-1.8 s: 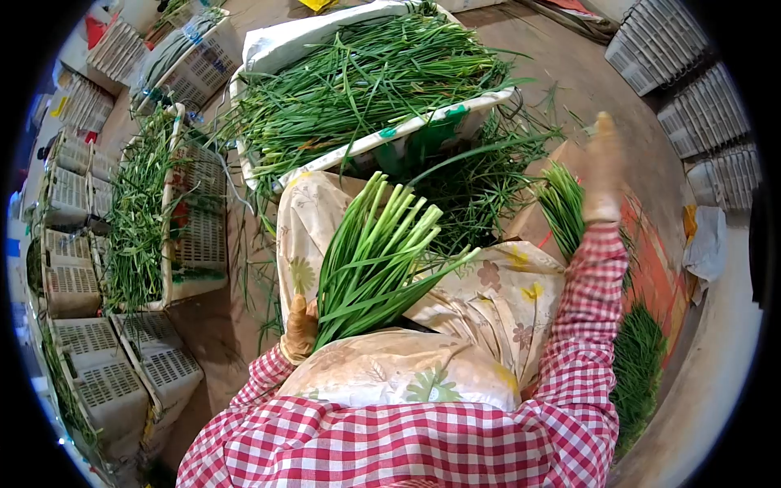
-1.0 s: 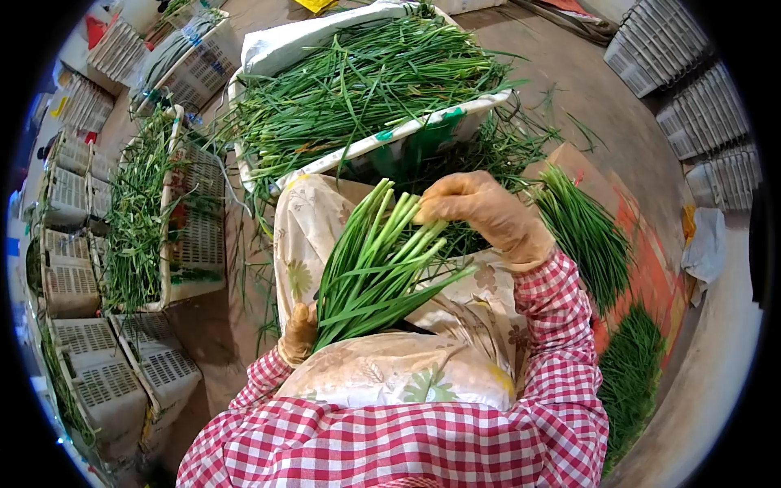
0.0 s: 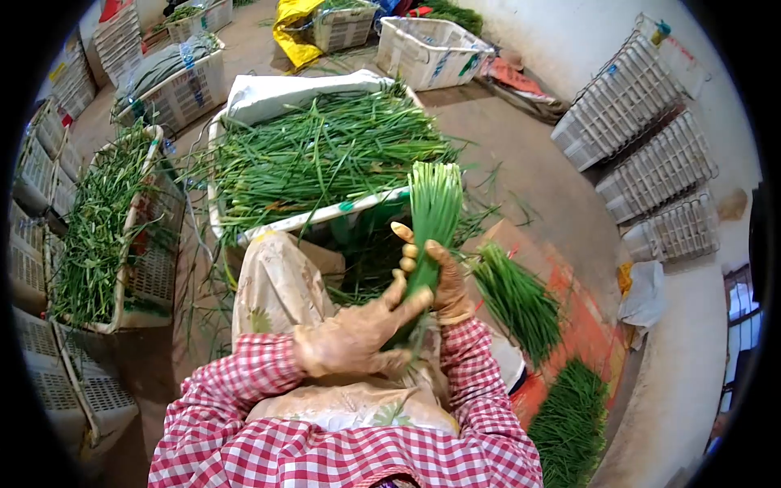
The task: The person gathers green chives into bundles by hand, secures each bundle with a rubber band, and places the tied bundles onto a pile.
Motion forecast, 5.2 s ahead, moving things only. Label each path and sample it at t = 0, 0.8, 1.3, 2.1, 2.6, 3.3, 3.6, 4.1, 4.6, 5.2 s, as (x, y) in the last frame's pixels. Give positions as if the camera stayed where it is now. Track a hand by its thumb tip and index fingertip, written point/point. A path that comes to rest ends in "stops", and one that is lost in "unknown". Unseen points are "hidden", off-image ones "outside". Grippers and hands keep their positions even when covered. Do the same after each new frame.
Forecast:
bunch of green chives: (432, 244) (401, 299) (407, 298) (357, 317) (354, 272) (590, 277) (550, 281) (532, 288) (530, 284) (535, 289)
red tie band: hidden hidden hidden hidden hidden (531, 252) (531, 252) (531, 252) (531, 252) (487, 303)
left hand: (401, 356)/(419, 289) (368, 256)/(370, 268) (365, 259)/(375, 272) (365, 267)/(372, 246) (392, 251)/(380, 195) (438, 203)/(439, 199) (431, 238)/(431, 239) (512, 288)/(511, 284) (517, 268)/(512, 250) (513, 276)/(504, 266)
right hand: (433, 246)/(403, 228) (412, 323)/(390, 317) (420, 321)/(393, 319) (364, 306)/(366, 291) (334, 300)/(361, 244) (585, 280)/(584, 261) (531, 284)/(542, 266) (496, 297)/(520, 268) (501, 297)/(532, 266) (512, 248)/(513, 253)

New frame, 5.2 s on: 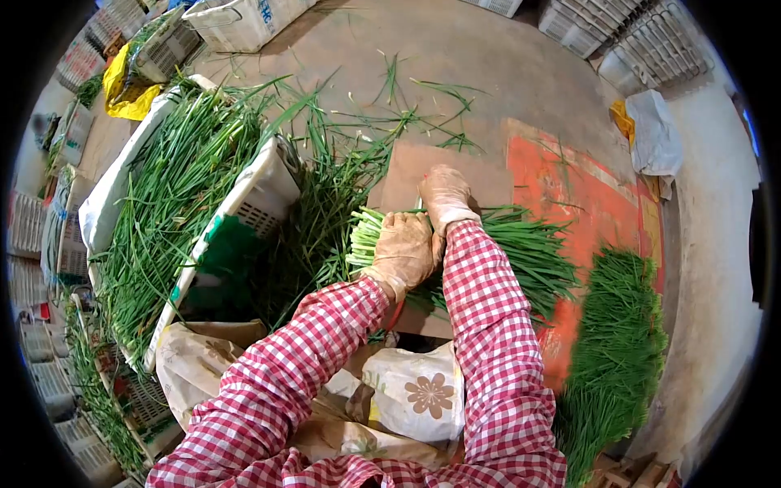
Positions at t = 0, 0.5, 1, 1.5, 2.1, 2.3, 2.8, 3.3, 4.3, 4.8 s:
bunch of green chives: (476, 250) (448, 259) (448, 259) (448, 259) (448, 259) (448, 259) (448, 259) (448, 259) (448, 259) (464, 255)
red tie band: (397, 312) (401, 310) (407, 308) (400, 310) (403, 304) (401, 307) (402, 303) (400, 306) (435, 310) (452, 219)
left hand: (437, 235)/(418, 222) (423, 202)/(419, 191) (413, 209)/(430, 204) (323, 314)/(332, 303) (373, 324)/(391, 310) (366, 299)/(378, 282) (350, 271)/(361, 257) (323, 300)/(326, 294) (423, 316)/(423, 317) (430, 247)/(427, 246)
right hand: (427, 180)/(435, 183) (454, 186)/(454, 190) (448, 194)/(445, 195) (437, 193)/(430, 192) (441, 194)/(434, 193) (439, 192)/(431, 193) (441, 195)/(437, 196) (445, 190)/(441, 192) (439, 194)/(439, 192) (438, 204)/(439, 205)

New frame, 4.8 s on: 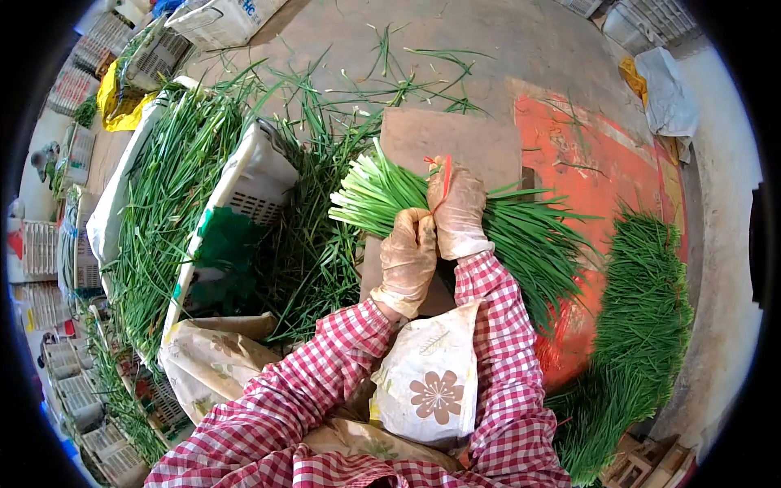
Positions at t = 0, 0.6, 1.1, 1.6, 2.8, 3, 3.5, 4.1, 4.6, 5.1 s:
bunch of green chives: (464, 226) (467, 230) (460, 240) (457, 240) (456, 242) (456, 240) (454, 241) (456, 242) (447, 241) (457, 235)
red tie band: (443, 185) (408, 191) (430, 190) (437, 184) (433, 183) (432, 181) (432, 183) (432, 221) (424, 246) (413, 233)
left hand: (426, 219)/(424, 218) (407, 213)/(414, 220) (430, 190)/(432, 208) (436, 189)/(436, 203) (433, 189)/(431, 202) (433, 188)/(430, 203) (433, 188)/(432, 201) (410, 261)/(424, 169) (392, 286)/(393, 211) (361, 206)/(393, 190)
right hand: (435, 171)/(436, 172) (425, 178)/(430, 177) (439, 185)/(429, 185) (436, 181)/(422, 180) (437, 185)/(429, 180) (437, 185)/(426, 180) (437, 192)/(423, 186) (461, 193)/(452, 199) (457, 256)/(454, 257) (375, 237)/(384, 212)

